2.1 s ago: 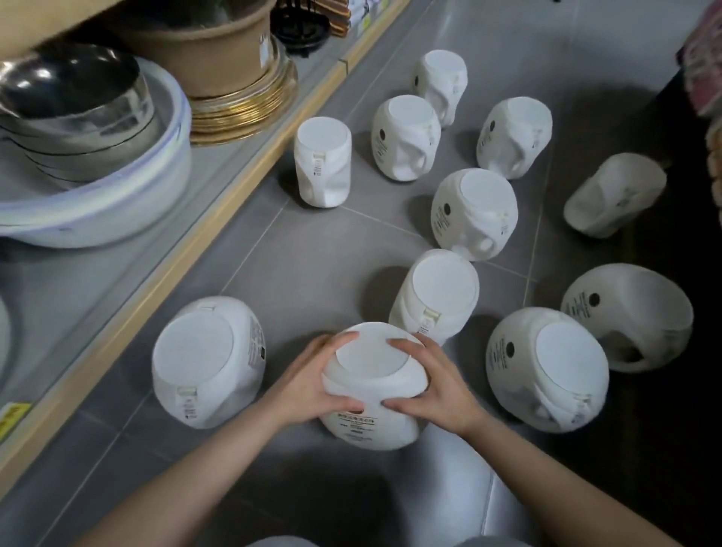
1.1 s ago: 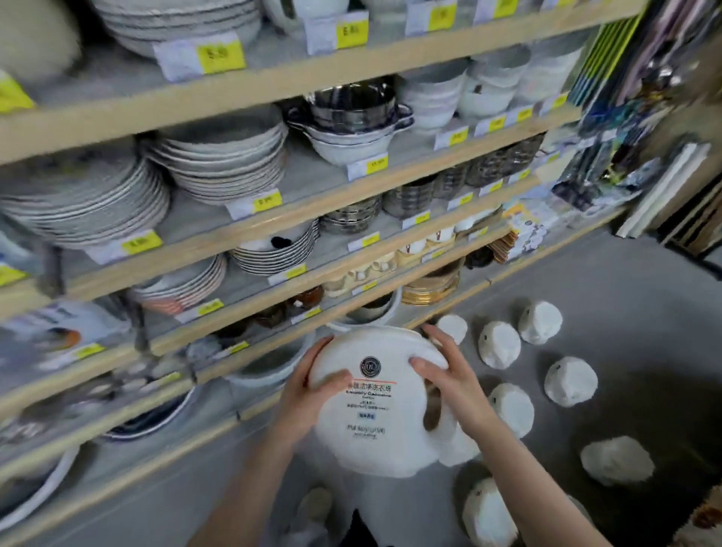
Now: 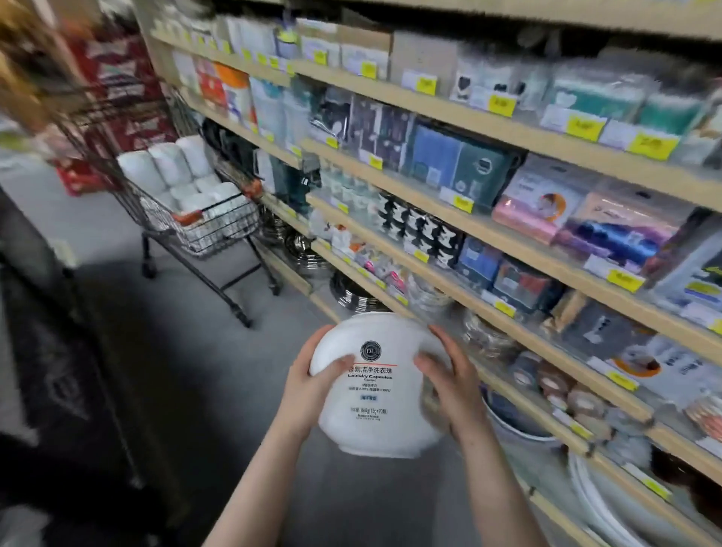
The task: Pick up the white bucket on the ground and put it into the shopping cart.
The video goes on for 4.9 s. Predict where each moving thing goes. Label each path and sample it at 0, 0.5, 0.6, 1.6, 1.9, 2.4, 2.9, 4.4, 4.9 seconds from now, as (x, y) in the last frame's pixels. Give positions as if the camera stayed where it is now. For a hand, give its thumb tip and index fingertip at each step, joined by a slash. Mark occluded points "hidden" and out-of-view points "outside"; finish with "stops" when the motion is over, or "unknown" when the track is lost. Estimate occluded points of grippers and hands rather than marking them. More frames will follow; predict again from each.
white laundry capsule bucket: (380, 385) (266, 247) (256, 227) (128, 149) (136, 137) (162, 120) (203, 142) (170, 119) hidden
left hand: (355, 360)/(343, 329) (241, 228)/(235, 220) (230, 208)/(223, 205) (111, 138)/(111, 136) (125, 128)/(127, 128) (162, 125)/(175, 122) (202, 163)/(217, 145) (201, 141)/(205, 139) (212, 219)/(208, 211)
right hand: (417, 362)/(423, 323) (280, 225)/(289, 212) (267, 202)/(273, 193) (136, 133)/(158, 139) (144, 126)/(166, 132) (175, 125)/(195, 123) (205, 161)/(226, 150) (189, 158)/(192, 150) (178, 246)/(188, 248)

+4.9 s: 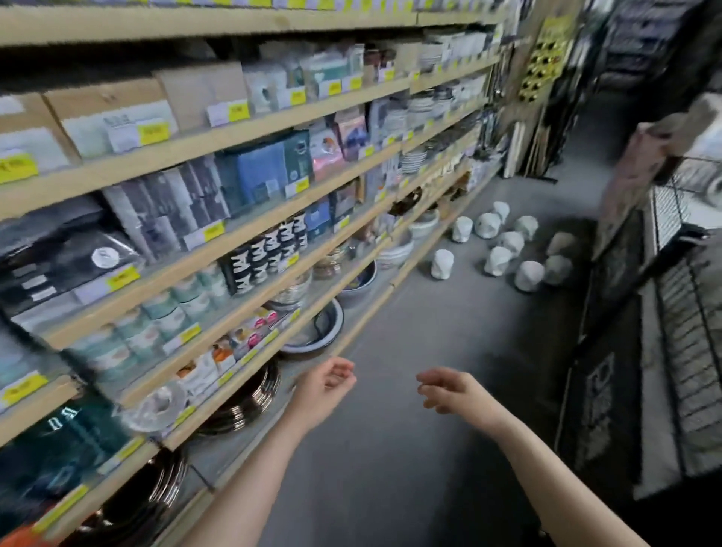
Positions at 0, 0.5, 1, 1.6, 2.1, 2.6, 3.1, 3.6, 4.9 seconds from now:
white laundry capsule bucket: (442, 264) (442, 264) (442, 264) (442, 264) (442, 264) (442, 264) (442, 264) (442, 264) (476, 156)
left hand: (350, 383)/(354, 373) (416, 248)/(419, 243) (462, 211)/(465, 207) (484, 181)/(487, 179) (475, 169)/(476, 166) (481, 179)/(476, 175) (458, 245)/(447, 235) (452, 264)/(440, 252) (483, 136)/(468, 135)
right hand: (424, 390)/(418, 382) (456, 271)/(453, 269) (498, 228)/(496, 228) (517, 184)/(514, 185) (509, 173)/(508, 173) (503, 177)/(497, 175) (465, 236)/(454, 226) (453, 260)/(441, 248) (489, 142)/(474, 136)

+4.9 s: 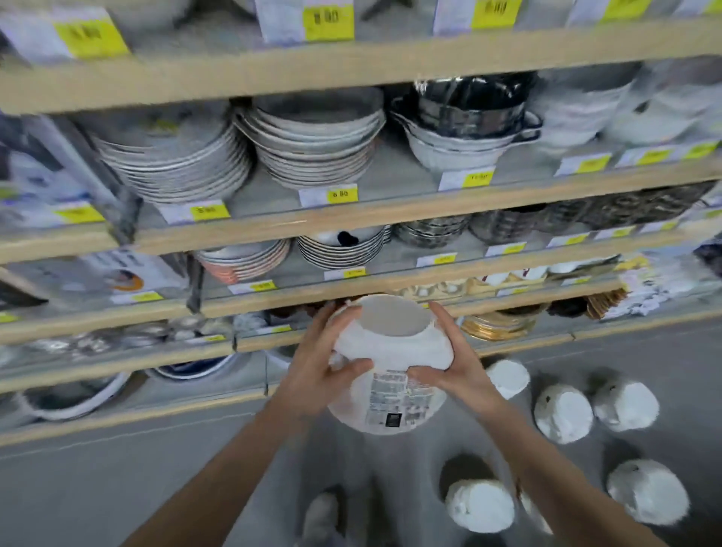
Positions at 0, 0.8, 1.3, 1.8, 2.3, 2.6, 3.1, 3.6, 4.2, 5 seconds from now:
white laundry capsule bucket: (388, 363) outside outside outside outside outside outside outside outside hidden
left hand: (370, 355)/(359, 307) outside unknown
right hand: (403, 378)/(422, 308) outside outside outside outside unknown

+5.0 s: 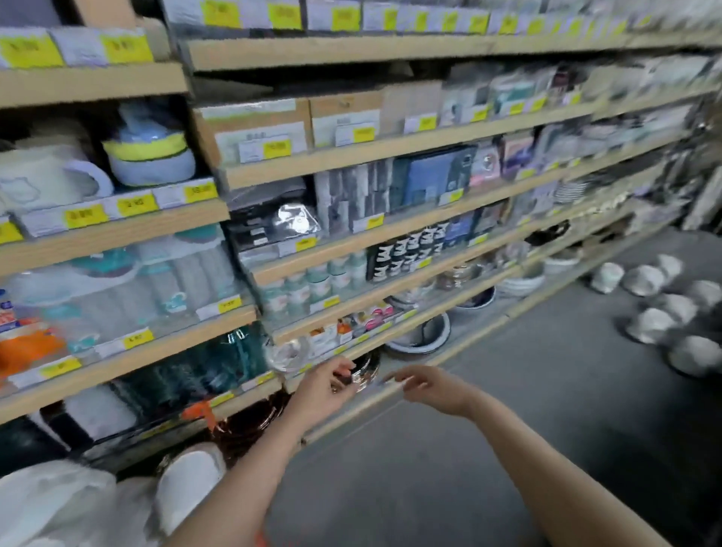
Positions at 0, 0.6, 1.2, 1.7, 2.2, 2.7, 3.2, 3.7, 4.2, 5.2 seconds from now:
white laundry capsule bucket: (695, 355) (695, 355) (695, 355) (695, 355) (695, 355) (695, 355) (695, 355) (700, 360) (697, 360) outside
left hand: (357, 388)/(356, 371) (498, 300)/(501, 293) (585, 252)/(585, 248) (663, 239)/(666, 233) (686, 225)/(688, 221) (712, 253)/(717, 249) (689, 324)/(699, 321) (681, 353)/(703, 342) (698, 348)/(708, 343) outside
right hand: (407, 396)/(397, 384) (546, 317)/(540, 311) (632, 275)/(627, 271) (715, 260)/(715, 254) outside outside (694, 340)/(714, 337) (696, 362)/(719, 354) (705, 351)/(721, 350) outside

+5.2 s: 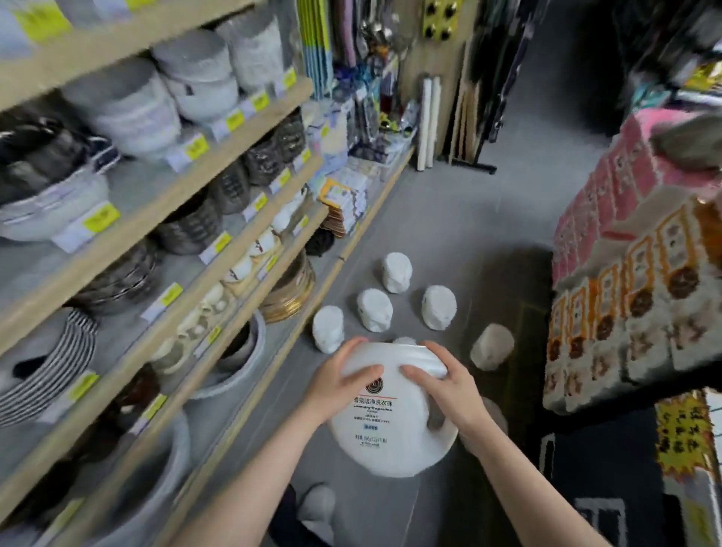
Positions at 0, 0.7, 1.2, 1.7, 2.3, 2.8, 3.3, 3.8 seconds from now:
white laundry capsule bucket: (393, 408) outside hidden hidden hidden hidden hidden hidden
left hand: (383, 368)/(371, 339) outside unknown
right hand: (401, 367)/(414, 343) outside unknown

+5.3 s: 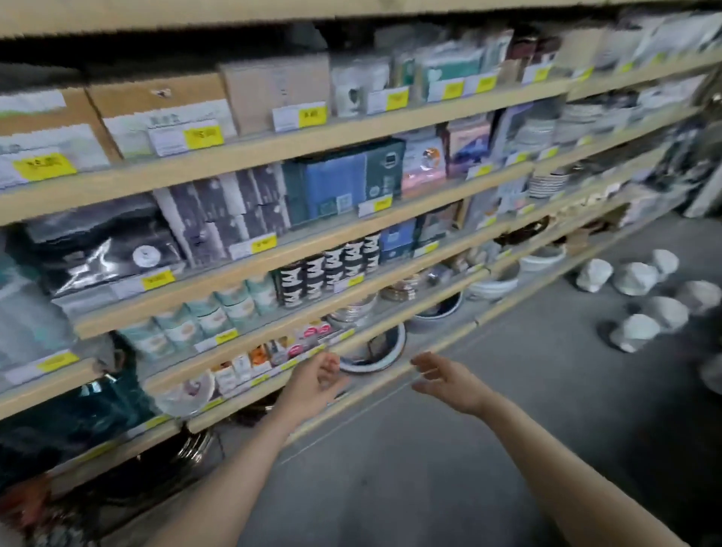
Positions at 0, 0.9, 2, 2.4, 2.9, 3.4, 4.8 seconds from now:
white laundry capsule bucket: (635, 333) (635, 333) (635, 333) (635, 333) (635, 333) (648, 341) (700, 194)
left hand: (342, 383)/(338, 370) (590, 247)/(585, 237) (689, 227)/(686, 221) (648, 278)/(651, 273) (625, 335)/(640, 318) (634, 341)/(651, 321) (720, 162)/(691, 159)
right hand: (412, 384)/(411, 364) (633, 278)/(636, 271) outside (669, 301)/(672, 296) (653, 333)/(652, 328) (650, 343)/(666, 333) outside/(716, 162)

